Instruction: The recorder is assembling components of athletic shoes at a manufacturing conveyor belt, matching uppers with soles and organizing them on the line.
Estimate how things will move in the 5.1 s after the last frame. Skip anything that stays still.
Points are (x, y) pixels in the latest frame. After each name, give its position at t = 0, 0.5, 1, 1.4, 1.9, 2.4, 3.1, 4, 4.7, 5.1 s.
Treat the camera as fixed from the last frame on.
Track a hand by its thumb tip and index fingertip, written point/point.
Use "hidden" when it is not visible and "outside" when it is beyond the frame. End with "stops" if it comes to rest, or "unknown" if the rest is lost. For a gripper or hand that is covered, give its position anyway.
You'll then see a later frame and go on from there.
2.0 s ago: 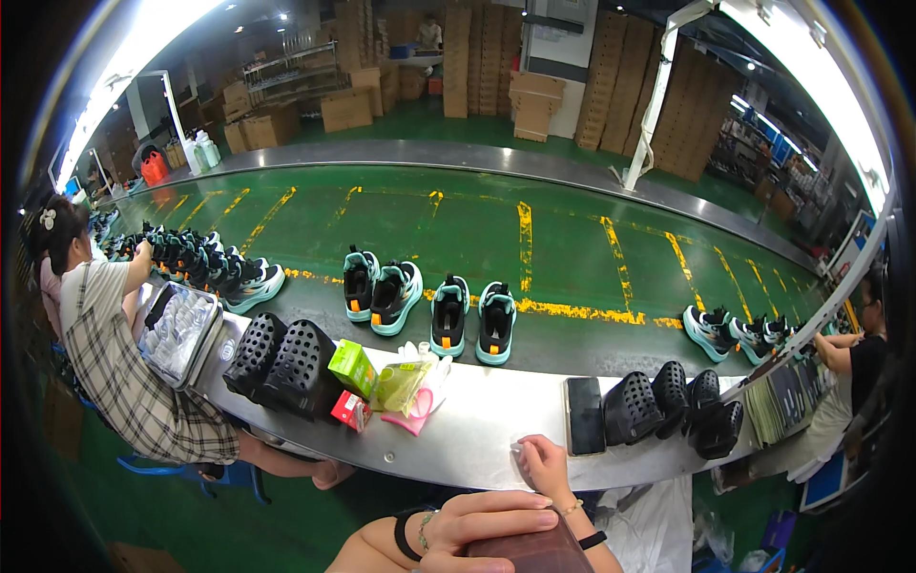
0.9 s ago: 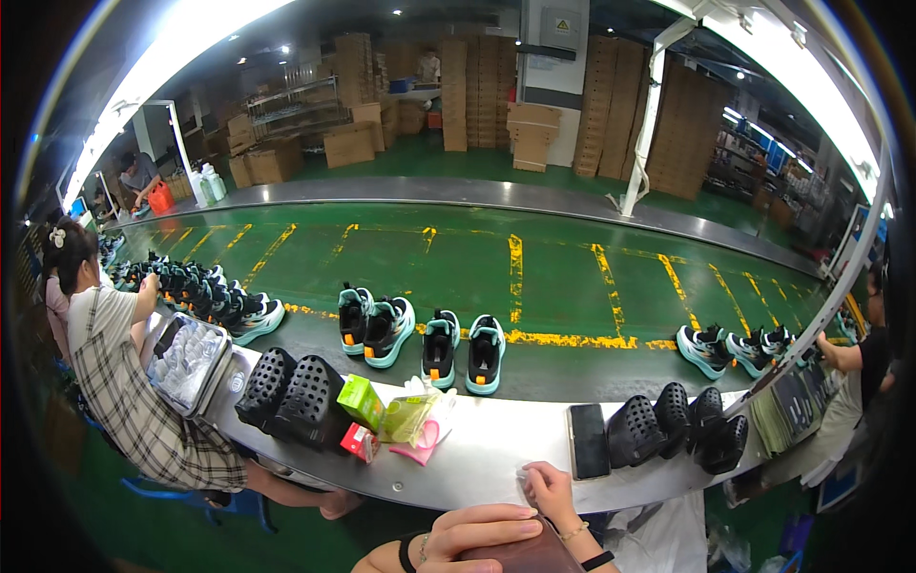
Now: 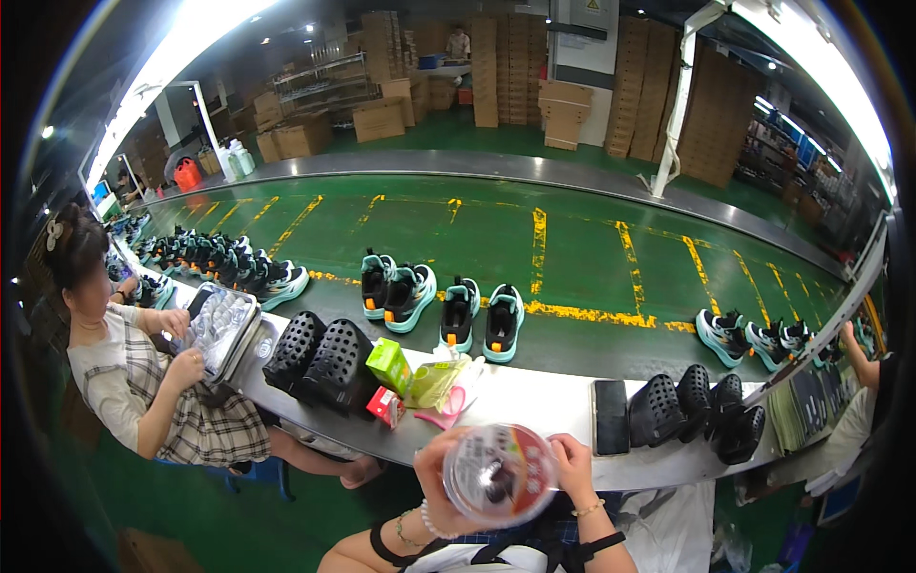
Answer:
clear plastic drink cup: (498, 476) (420, 437) (412, 428) (422, 431) stops
black and mint sneaker: (720, 338) (720, 338) (720, 338) (720, 338) (720, 338) (720, 338) (691, 337) (740, 353) (606, 339) (612, 337)
black and mint sneaker: (764, 344) (764, 344) (764, 344) (764, 344) (764, 344) (764, 344) (764, 344) (764, 341) (650, 337) (650, 337)
left hand: (508, 492)/(440, 439) (441, 451)/(386, 432) (436, 446)/(383, 432) (475, 491)/(457, 482) (448, 464)/(430, 450) (541, 468)/(538, 465) (568, 421)/(560, 395) (600, 420)/(595, 394) (612, 379)/(614, 353) (617, 371)/(615, 359)
right hand: (552, 443)/(546, 443) (553, 444)/(546, 445) (552, 443)/(544, 444) (552, 444)/(545, 444) (551, 443)/(544, 446) (594, 450)/(585, 443) (713, 335)/(710, 337) (754, 346)/(753, 351) (710, 320)/(708, 318) (738, 401)/(746, 419)

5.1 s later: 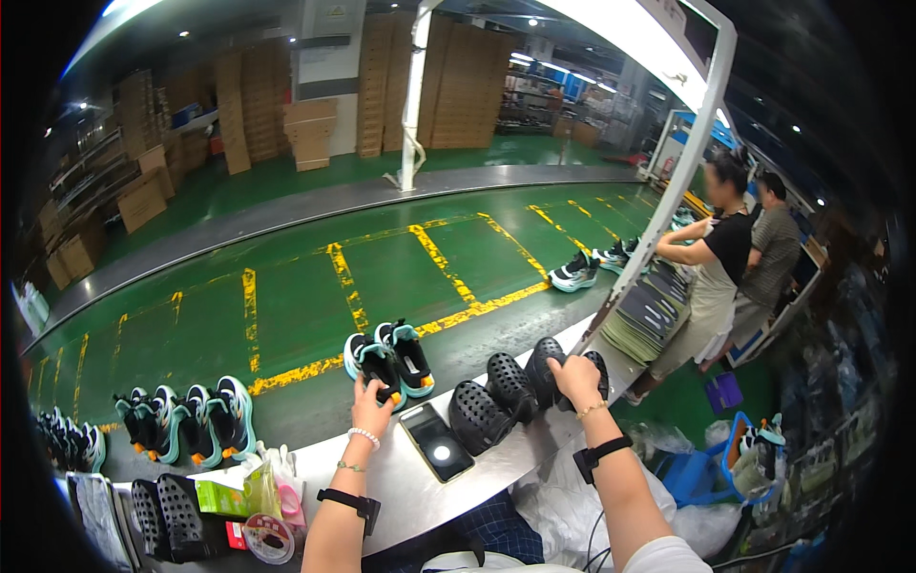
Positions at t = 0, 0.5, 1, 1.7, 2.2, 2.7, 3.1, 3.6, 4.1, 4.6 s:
black and mint sneaker: (372, 367) (380, 376) (377, 377) (370, 376) (366, 384) (378, 378) (379, 374) (349, 371) stops
black and mint sneaker: (406, 357) (406, 357) (406, 357) (406, 357) (406, 357) (406, 357) (406, 357) (404, 349) (393, 357) (387, 353)
black perforated shoe insert: (548, 360) (453, 359) (382, 370) hidden hidden hidden hidden hidden hidden hidden
black perforated shoe insert: (579, 385) (579, 385) (579, 385) (579, 385) (579, 385) (606, 361) (612, 357) (604, 310) (398, 357) hidden
left hand: (392, 400)/(383, 389) (374, 343)/(363, 349) (371, 345)/(361, 351) (369, 342)/(368, 355) (384, 370)/(359, 349) (391, 371)/(362, 350) (379, 374)/(357, 345) (427, 371)/(410, 368) (416, 386)/(401, 375) (408, 391)/(396, 383)
right hand: (547, 364)/(568, 374) (460, 355)/(493, 360) (371, 362)/(395, 360) (369, 369)/(387, 371) (406, 380)/(400, 377) (615, 367)/(627, 354) (610, 372)/(631, 359) (606, 329)/(614, 312) (397, 352)/(415, 339) (394, 358)/(398, 360)

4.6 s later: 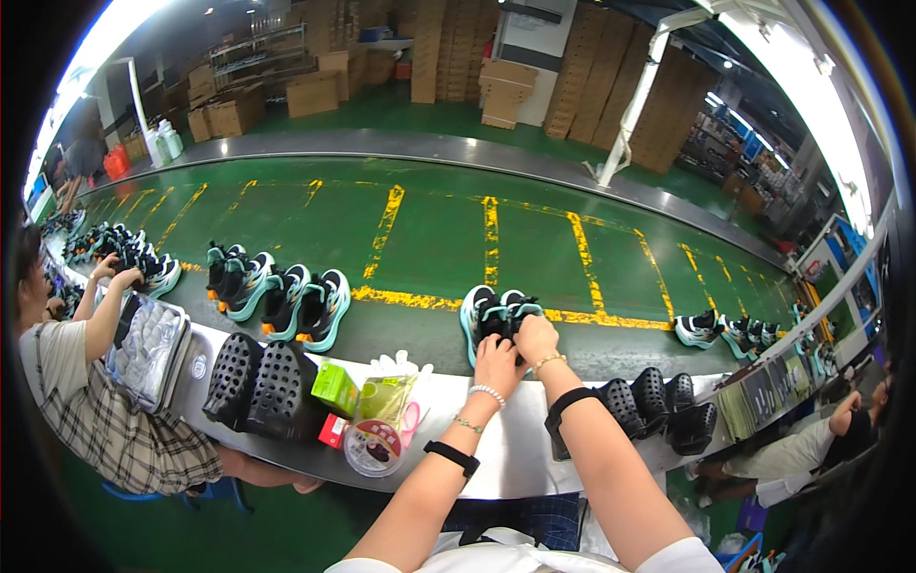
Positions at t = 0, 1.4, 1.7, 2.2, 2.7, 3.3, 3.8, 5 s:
black and mint sneaker: (520, 322) (508, 323) (497, 323) stops
left hand: (523, 364)/(516, 353) (498, 347)/(493, 330) (512, 427)/(512, 416) (523, 429)/(518, 425) (552, 433)/(545, 431) (540, 432)/(538, 430) (636, 461)/(642, 442) (666, 527)/(664, 508)
right hand: (522, 330)/(525, 333) (516, 390)/(522, 373) (532, 443)/(525, 438) (536, 441)/(531, 431) (534, 442)/(530, 433) (539, 443)/(531, 436) (649, 447)/(662, 444) (662, 509)/(684, 506)

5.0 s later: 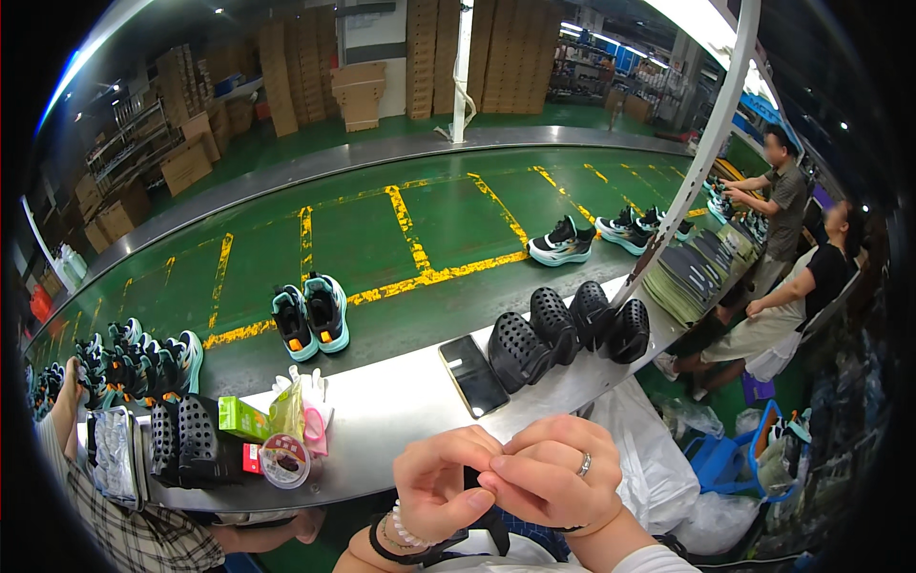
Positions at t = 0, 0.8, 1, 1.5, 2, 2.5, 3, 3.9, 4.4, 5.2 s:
left hand: (488, 492)/(489, 464) (439, 439)/(434, 429) (403, 421)/(408, 417) (394, 415)/(406, 418) (388, 407)/(409, 423) (439, 361)/(438, 362) (427, 371)/(439, 378) (439, 367)/(450, 373) (445, 366)/(453, 365) (454, 360)/(466, 367)
right hand: (477, 468)/(497, 461) (553, 397)/(551, 404) (581, 368)/(565, 385) (587, 358)/(571, 383) (573, 353)/(568, 403) (443, 365)/(430, 378) (431, 380)/(427, 386) (442, 376)/(435, 378) (448, 372)/(441, 374) (457, 369)/(452, 375)

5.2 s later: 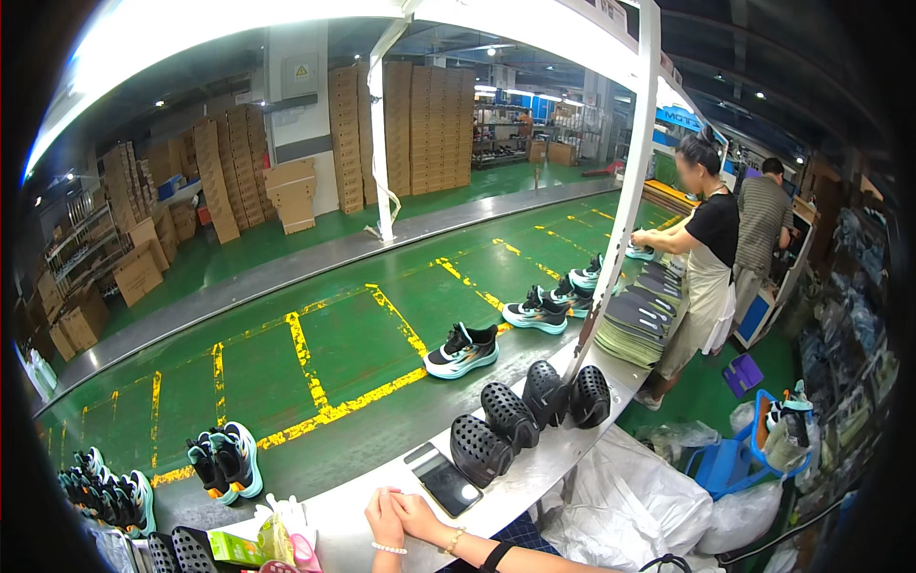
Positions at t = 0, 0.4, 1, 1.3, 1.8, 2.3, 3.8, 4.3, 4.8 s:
black and mint sneaker: (461, 352) (461, 352) (461, 352) (461, 352) (461, 352) (461, 352) (461, 352) (458, 358) (507, 346)
black and mint sneaker: (535, 312) (535, 312) (535, 312) (535, 312) (535, 312) (535, 312) (535, 312) (535, 312) (517, 324)
left hand: (380, 491)/(396, 495) (386, 488)/(401, 492) (393, 485)/(408, 489) (396, 483)/(410, 487) (402, 479)/(416, 482) (408, 475)/(421, 479) (435, 461)/(431, 461) (445, 459)/(443, 460) (446, 458)/(444, 458)
right hand: (386, 499)/(384, 503) (391, 496)/(388, 499) (398, 492)/(396, 496) (401, 490)/(398, 494) (407, 486)/(408, 494) (412, 483)/(412, 489) (480, 319)/(473, 320) (480, 342)/(478, 344) (536, 345)/(532, 326)

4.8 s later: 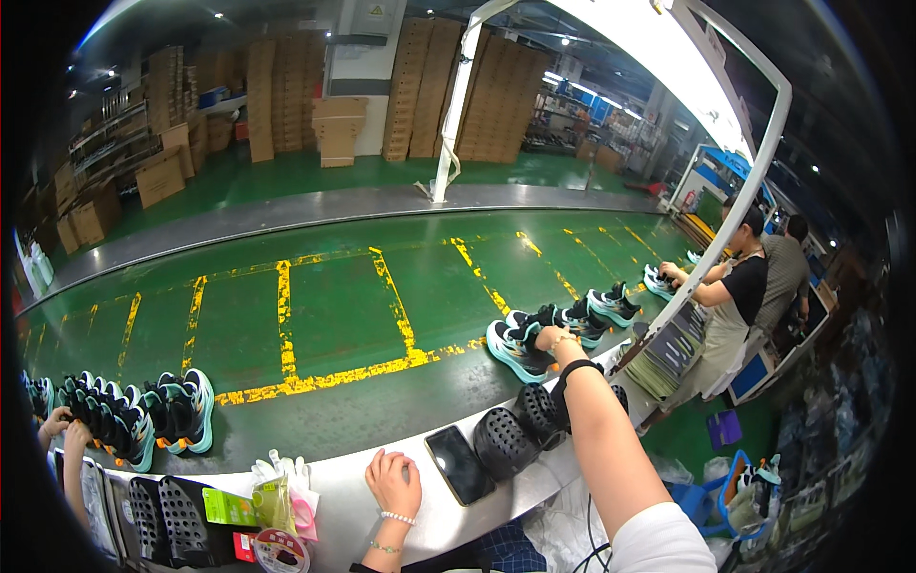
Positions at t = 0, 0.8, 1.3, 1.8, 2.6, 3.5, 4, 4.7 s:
black and mint sneaker: (514, 351) (413, 380) (417, 379) (419, 379) (429, 386) (426, 375) stops
black and mint sneaker: (532, 335) (454, 379) (465, 371) stops
black perforated shoe insert: hidden hidden (585, 387) (591, 393) (439, 382) (438, 379) hidden hidden
black perforated shoe insert: (611, 446) (611, 446) (611, 446) (611, 446) (611, 446) (611, 446) (611, 446) (683, 390)
left hand: (412, 466)/(410, 466) (438, 411)/(424, 396) (433, 398)/(427, 404) (435, 398)/(430, 403) (422, 355)/(414, 358) (430, 363)/(413, 355) (438, 388)/(413, 364) (418, 385)/(403, 352)
right hand: (545, 360)/(547, 337) (445, 365)/(444, 353) (593, 384)/(610, 393) (596, 402)/(616, 408) (440, 378)/(463, 389) (434, 383)/(447, 380) (662, 398)/(672, 390) (641, 401)/(659, 391)

